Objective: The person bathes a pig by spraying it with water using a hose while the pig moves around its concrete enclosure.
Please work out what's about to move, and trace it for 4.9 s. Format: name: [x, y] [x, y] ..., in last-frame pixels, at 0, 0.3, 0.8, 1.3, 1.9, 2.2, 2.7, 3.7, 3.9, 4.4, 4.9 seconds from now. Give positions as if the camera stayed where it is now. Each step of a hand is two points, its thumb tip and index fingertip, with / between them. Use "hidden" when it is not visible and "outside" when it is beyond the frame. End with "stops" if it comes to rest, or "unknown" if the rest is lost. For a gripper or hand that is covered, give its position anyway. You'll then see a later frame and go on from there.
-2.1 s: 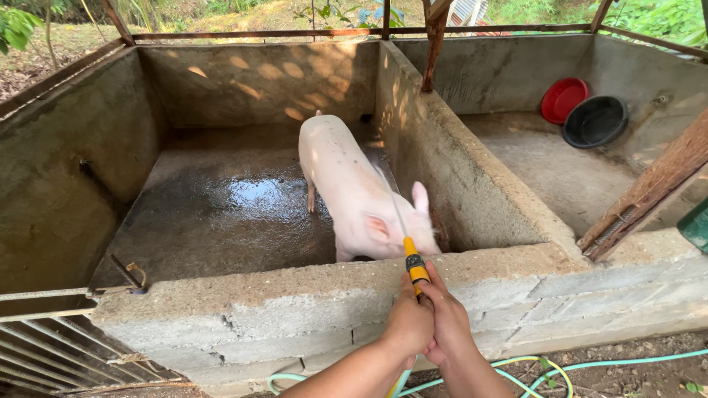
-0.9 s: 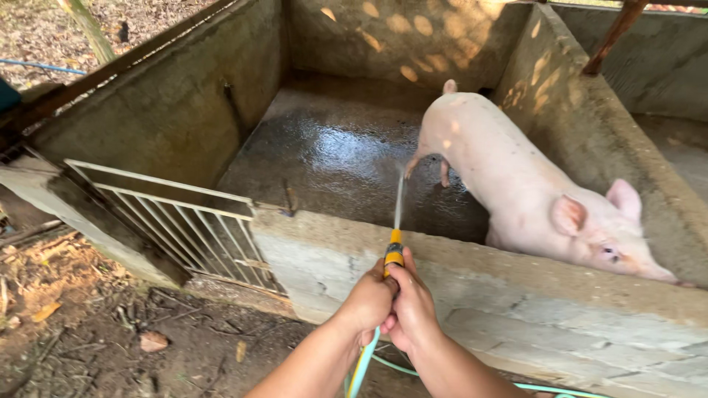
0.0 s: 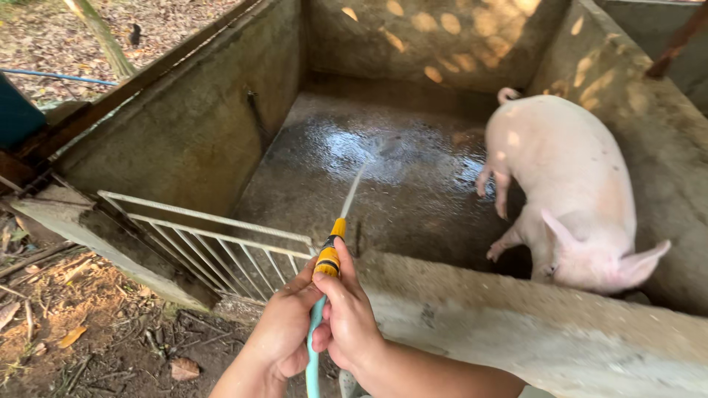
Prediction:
green hose with yellow spray nozzle: [330, 254] [321, 226] [311, 212] [290, 208] [271, 192] [275, 186] [279, 182] [275, 181] [272, 181] [255, 176] [259, 176]
left hand: [320, 282]/[329, 259] [309, 245]/[320, 231] [304, 229]/[316, 216] [289, 223]/[298, 211] [280, 214]/[276, 198] [279, 210]/[276, 194] [285, 205]/[279, 191] [275, 205]/[275, 189] [272, 203]/[279, 186] [256, 201]/[254, 187] [260, 202]/[259, 191]
right hand: [323, 273]/[337, 244] [313, 241]/[331, 223] [306, 224]/[322, 210] [291, 218]/[297, 202] [278, 208]/[279, 190] [280, 204]/[282, 185] [284, 200]/[285, 179] [275, 199]/[280, 179] [274, 197]/[279, 178] [258, 198]/[263, 176] [259, 198]/[262, 176]

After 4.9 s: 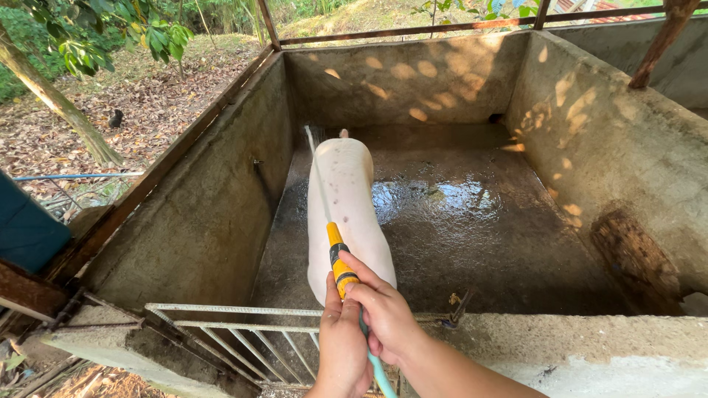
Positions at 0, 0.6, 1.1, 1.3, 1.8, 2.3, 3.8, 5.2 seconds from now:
green hose with yellow spray nozzle: [341, 260] [329, 269] [318, 282] [306, 308] [298, 316] [307, 302] [379, 294] [394, 298]
left hand: [351, 290]/[336, 275] [340, 300]/[327, 282] [332, 317]/[322, 290] [323, 332]/[322, 311] [314, 338]/[316, 318] [320, 329]/[310, 310] [376, 322]/[368, 301] [388, 327]/[388, 303]
right hand: [353, 286]/[343, 259] [340, 293]/[332, 267] [330, 310]/[322, 276] [321, 331]/[312, 302] [309, 333]/[303, 309] [316, 323]/[310, 296] [381, 314]/[384, 288] [396, 320]/[400, 295]

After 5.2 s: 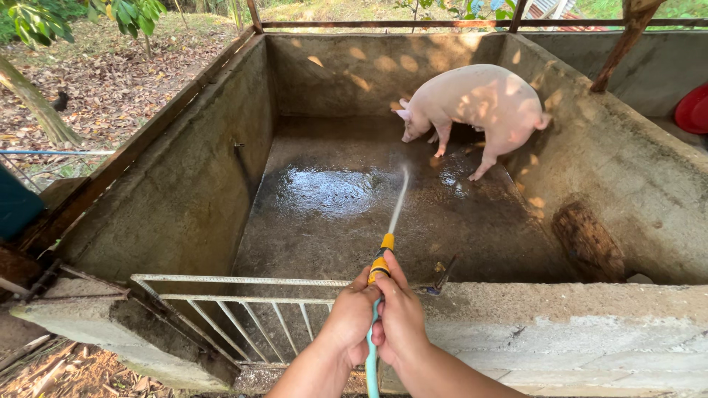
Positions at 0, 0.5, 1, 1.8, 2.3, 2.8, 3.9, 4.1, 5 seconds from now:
green hose with yellow spray nozzle: [382, 260] [383, 257] [381, 259] [373, 258] [357, 264] [357, 268] [353, 258] [344, 256] [309, 269]
left hand: [376, 285]/[374, 266] [377, 285]/[375, 264] [377, 287]/[376, 266] [374, 287]/[370, 265] [357, 294]/[349, 274] [355, 299]/[352, 279] [354, 291]/[346, 269] [346, 289]/[337, 268] [307, 300]/[301, 283]
right hand: [383, 277]/[386, 257] [384, 276]/[388, 255] [384, 280]/[387, 257] [379, 279]/[378, 256] [362, 284]/[361, 260] [362, 288]/[362, 266] [358, 280]/[358, 255] [351, 279]/[350, 253] [313, 292]/[314, 265]

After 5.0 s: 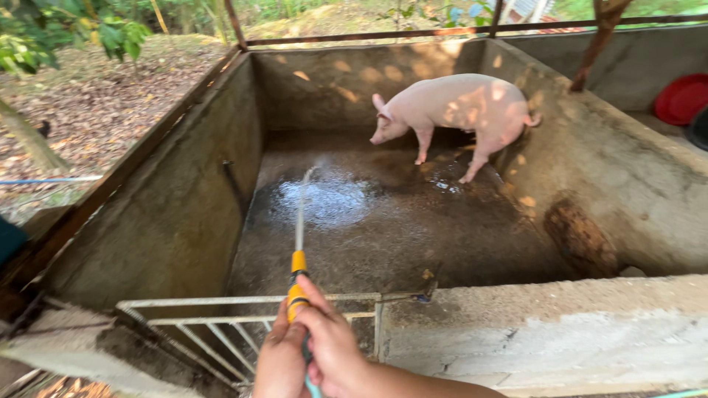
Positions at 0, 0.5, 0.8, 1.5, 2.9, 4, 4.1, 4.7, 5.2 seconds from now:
green hose with yellow spray nozzle: [298, 285] [298, 279] [303, 270] [321, 266] [347, 281] [395, 277] [401, 275] [435, 277] [477, 288]
left hand: [298, 317]/[292, 300] [299, 317]/[290, 296] [297, 307]/[296, 285] [315, 302]/[316, 279] [339, 321]/[330, 300] [387, 313]/[379, 294] [397, 307]/[388, 288] [434, 312]/[425, 286] [495, 321]/[471, 291]
right hand: [302, 310]/[303, 282] [302, 308]/[301, 279] [302, 296]/[303, 269] [321, 290]/[321, 265] [348, 306]/[349, 276] [394, 301]/[396, 276] [401, 299]/[402, 274] [439, 300]/[438, 274] [493, 305]/[480, 283]

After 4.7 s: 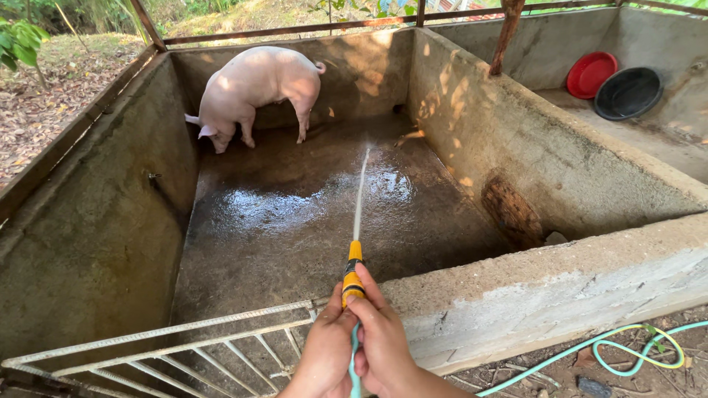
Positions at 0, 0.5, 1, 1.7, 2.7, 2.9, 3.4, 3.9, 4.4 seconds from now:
green hose with yellow spray nozzle: [354, 274] [399, 279] [422, 271] [427, 286] [435, 278] [444, 273] [461, 263] [473, 260] [485, 262]
left hand: [354, 311]/[348, 284] [416, 309]/[396, 281] [440, 320]/[432, 310] [435, 286]/[446, 306] [438, 280]/[448, 304] [447, 275]/[457, 299] [465, 266]/[475, 288] [477, 263]/[486, 282] [489, 265]/[497, 288]
right hand: [354, 299]/[358, 271] [412, 294]/[402, 274] [430, 281]/[426, 263] [443, 301]/[439, 287] [447, 299]/[445, 283] [456, 295]/[454, 277] [475, 286]/[471, 269] [489, 282]/[480, 269] [501, 286]/[494, 267]

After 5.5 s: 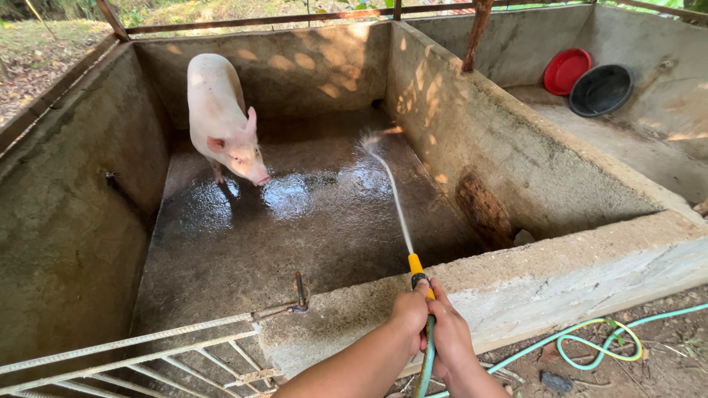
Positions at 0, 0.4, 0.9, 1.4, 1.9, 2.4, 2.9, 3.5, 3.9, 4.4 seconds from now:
green hose with yellow spray nozzle: [419, 279] [429, 279] [427, 275] [412, 277] [403, 284] [399, 286] [407, 271] [420, 261] [426, 260] [398, 265]
left hand: [422, 280]/[429, 303] [432, 279]/[439, 304] [430, 277]/[438, 303] [415, 278]/[424, 300] [406, 284]/[416, 305] [401, 287]/[412, 307] [409, 273]/[417, 296] [422, 264]/[430, 289] [427, 265]/[435, 286] [398, 269]/[411, 290]
right hand: [432, 303]/[430, 284] [442, 303]/[439, 284] [443, 301]/[439, 283] [427, 302]/[422, 281] [416, 305]/[414, 289] [413, 305]/[410, 290] [420, 296]/[418, 278] [434, 289]/[431, 271] [439, 290]/[438, 270] [409, 292]/[408, 270]

